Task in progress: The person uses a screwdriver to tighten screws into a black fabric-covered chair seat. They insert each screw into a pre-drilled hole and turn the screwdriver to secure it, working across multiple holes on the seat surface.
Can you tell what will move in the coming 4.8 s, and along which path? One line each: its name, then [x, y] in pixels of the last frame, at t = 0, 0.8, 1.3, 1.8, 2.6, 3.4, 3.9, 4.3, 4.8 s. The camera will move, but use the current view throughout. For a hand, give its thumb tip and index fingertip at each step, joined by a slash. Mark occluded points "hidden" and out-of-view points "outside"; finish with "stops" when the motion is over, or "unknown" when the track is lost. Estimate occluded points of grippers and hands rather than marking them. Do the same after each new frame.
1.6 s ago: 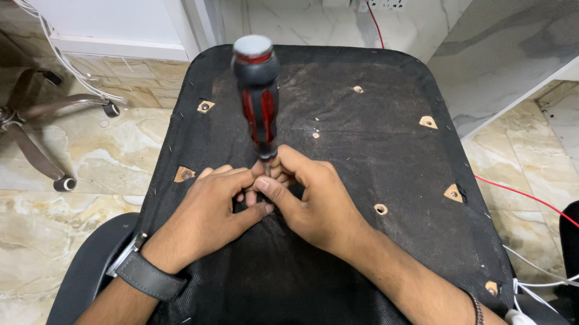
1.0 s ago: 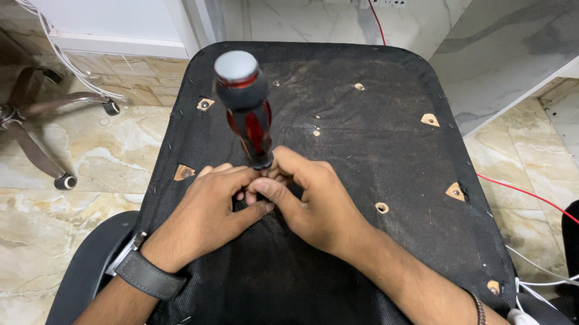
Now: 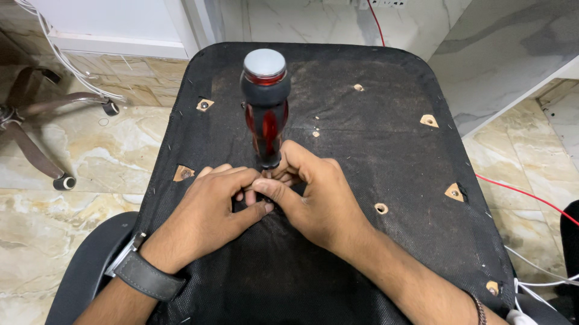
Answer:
red and black screwdriver: [267, 124] [266, 104] [250, 112] [276, 101] [327, 95] [318, 93] [316, 100] [300, 92] [316, 82]
dark metal screw: hidden [270, 199] [274, 197] [275, 197] [284, 175] stops
left hand: [268, 210]/[259, 200] [270, 210]/[262, 197] [274, 210]/[262, 199] [275, 211]/[268, 194] [285, 188]/[273, 177] [282, 189]/[271, 177] [282, 189]/[271, 180] [282, 185]/[276, 174] [283, 188]/[276, 175]
right hand: [258, 182]/[276, 182] [262, 177]/[265, 170] [263, 176]/[267, 175] [268, 170]/[275, 168] [291, 147]/[277, 139] [284, 148]/[275, 142] [280, 156]/[280, 154] [276, 151]/[274, 150] [287, 146]/[282, 147]

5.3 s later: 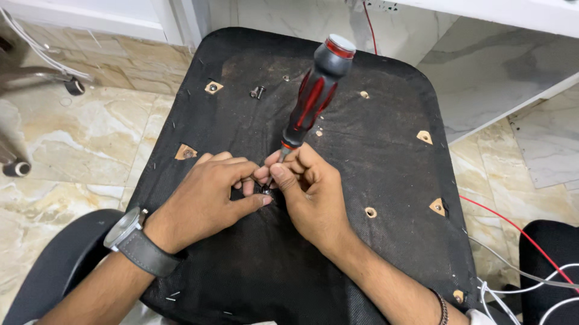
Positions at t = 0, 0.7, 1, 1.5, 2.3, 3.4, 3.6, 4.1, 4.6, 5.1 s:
red and black screwdriver: [311, 102] [321, 99] [306, 111] [307, 99] [292, 102] [322, 88] [325, 91] [335, 104] [345, 100] [336, 92]
dark metal screw: [265, 190] [265, 191] [265, 193] [265, 192] hidden [270, 192] [270, 191] [269, 189] [274, 186] [274, 183]
left hand: [269, 201]/[262, 184] [268, 203]/[261, 185] [270, 204]/[259, 190] [270, 203]/[262, 187] [272, 203]/[274, 169] [274, 206]/[265, 186] [273, 205]/[264, 187] [272, 201]/[263, 188] [273, 199]/[262, 187] [273, 197]/[267, 183]
right hand: [276, 166]/[271, 164] [275, 165]/[273, 168] [267, 175]/[265, 172] [270, 169]/[268, 172] [263, 175]/[260, 169] [277, 171]/[272, 163] [277, 170]/[271, 161] [273, 173]/[272, 174] [281, 160]/[285, 170] [281, 162]/[283, 170]

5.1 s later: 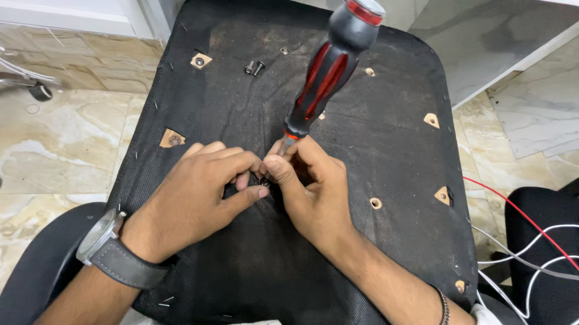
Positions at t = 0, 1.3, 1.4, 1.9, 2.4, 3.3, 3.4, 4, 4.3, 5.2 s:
red and black screwdriver: [323, 79] [328, 84] [329, 80] [291, 88] [315, 77] [296, 80] [302, 80] [299, 72] [301, 75] [298, 93]
right hand: [269, 159]/[273, 167] [280, 153]/[260, 142] [283, 148]/[259, 138] [262, 160]/[264, 154] [270, 150]/[277, 147] [270, 149]/[266, 154] [268, 151]/[273, 153] [272, 147]/[271, 151] [270, 152]/[264, 147] [260, 156]/[273, 155]

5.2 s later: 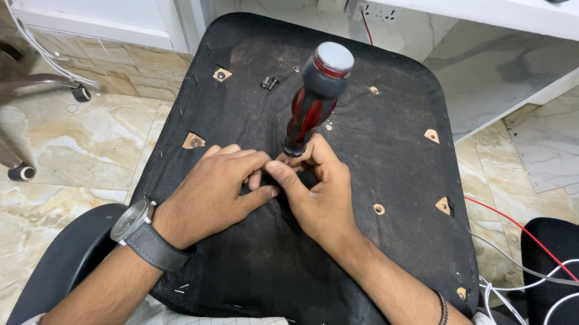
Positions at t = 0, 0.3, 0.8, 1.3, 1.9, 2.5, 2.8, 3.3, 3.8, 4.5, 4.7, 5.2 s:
red and black screwdriver: [310, 110] [304, 95] [293, 101] [266, 122] [299, 97] [299, 90] [301, 119] [291, 111] [309, 127] [317, 98] [311, 97] [326, 107]
left hand: [275, 193]/[261, 184] [276, 194]/[268, 178] [275, 194]/[275, 166] [273, 192]/[262, 182] [276, 191]/[272, 170] [275, 192]/[264, 180] [271, 192]/[268, 177] [273, 190]/[268, 176] [277, 190]/[266, 179] [279, 188]/[264, 181] [280, 189]/[269, 178] [277, 192]/[271, 180]
right hand: [272, 163]/[283, 164] [281, 157]/[275, 164] [279, 160]/[266, 159] [267, 169]/[263, 168] [280, 158]/[271, 157] [285, 156]/[272, 153] [269, 166]/[280, 162] [271, 165]/[279, 165] [268, 170]/[275, 165] [284, 158]/[279, 149] [286, 158]/[282, 157] [286, 156]/[286, 159]

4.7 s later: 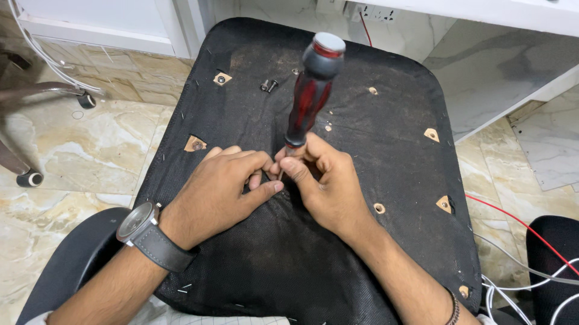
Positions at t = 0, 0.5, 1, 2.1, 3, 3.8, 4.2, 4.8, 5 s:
red and black screwdriver: [309, 99] [324, 108] [420, 140] [432, 177] [473, 163] [473, 168] [480, 171] [456, 164] [465, 180]
black fabric chair seat: [318, 169] [318, 169] [318, 169] [305, 171] [298, 170] [301, 159] [302, 160] [290, 157] [286, 173]
dark metal screw: [279, 184] [273, 187] [268, 190] stops
left hand: [280, 190]/[269, 180] [278, 194]/[272, 181] [126, 229]/[119, 191] [102, 256]/[88, 220] [163, 179]/[168, 146] [143, 193]/[151, 144] [167, 201]/[165, 151] [169, 193]/[168, 148] [164, 184]/[170, 138]
right hand: [286, 160]/[282, 159] [285, 157]/[286, 160] [419, 176]/[435, 197] [444, 209]/[456, 220] [482, 199]/[471, 215] [480, 207]/[473, 227] [487, 212]/[478, 223] [463, 201]/[458, 209] [467, 221]/[457, 227]

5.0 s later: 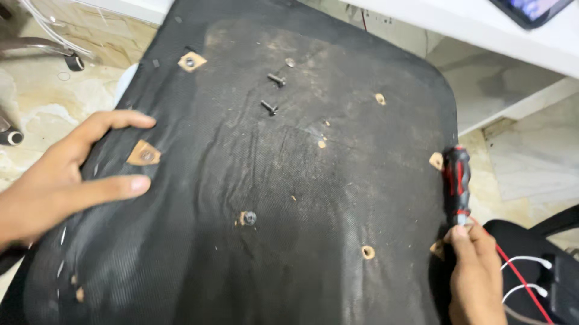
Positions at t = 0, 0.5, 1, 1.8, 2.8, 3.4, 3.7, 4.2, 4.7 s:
red and black screwdriver: [459, 190] [472, 257] [385, 238] [426, 238] [491, 270] [469, 186] [459, 183] [412, 189] [409, 181]
black fabric chair seat: [280, 185] [281, 203] [227, 161] [222, 185] [222, 215] stops
dark metal screw: [270, 107] [270, 107] [270, 107] [270, 107] hidden [279, 276] [301, 239] [291, 218] [290, 185]
left hand: [140, 186]/[148, 130] [172, 120]/[193, 66] [277, 108]/[293, 50] [277, 116]/[277, 66] [271, 108]/[284, 98] [281, 284]/[284, 283] [297, 248]/[299, 247] [298, 230]/[290, 229] [302, 203]/[290, 193]
right hand: [455, 231]/[445, 236] [451, 309]/[437, 309] [367, 298]/[363, 287] [401, 267]/[383, 268] [428, 295]/[415, 298] [357, 232]/[359, 231] [359, 230]/[356, 229] [325, 227]/[333, 225] [315, 210]/[324, 207]

